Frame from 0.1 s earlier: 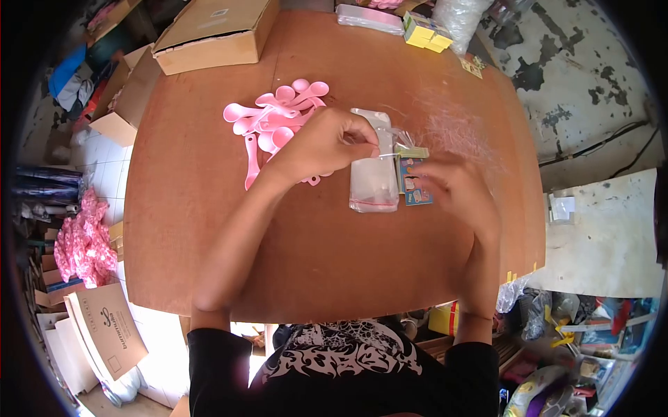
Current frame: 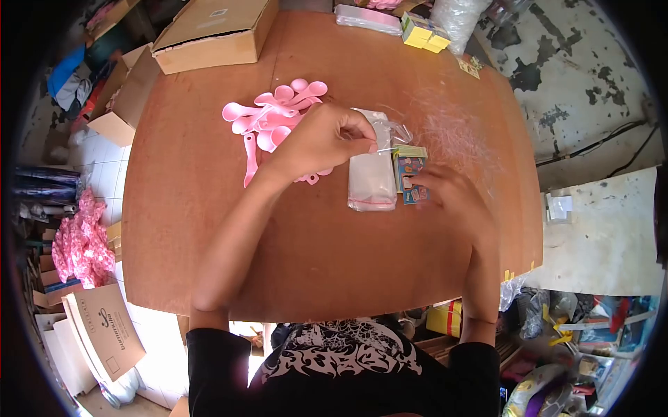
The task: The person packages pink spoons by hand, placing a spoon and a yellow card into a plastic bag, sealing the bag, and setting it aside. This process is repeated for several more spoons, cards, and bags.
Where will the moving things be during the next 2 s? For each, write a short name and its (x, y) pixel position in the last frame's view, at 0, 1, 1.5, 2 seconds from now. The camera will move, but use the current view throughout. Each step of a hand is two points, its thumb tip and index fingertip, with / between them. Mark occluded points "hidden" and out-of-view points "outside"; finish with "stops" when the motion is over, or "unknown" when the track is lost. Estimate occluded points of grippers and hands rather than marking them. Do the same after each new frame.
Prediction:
yellow card with printed front: (413, 177) (412, 127) (381, 158) (372, 174)
clear plastic bag: (386, 139) (380, 115) (392, 122) (401, 151)
left hand: (370, 147)/(370, 146) (382, 141)/(369, 141) (397, 151)/(382, 151) (407, 154)/(407, 145)
right hand: (424, 195)/(419, 180) (458, 118)/(453, 108) (424, 139)/(420, 128) (398, 174)/(393, 164)

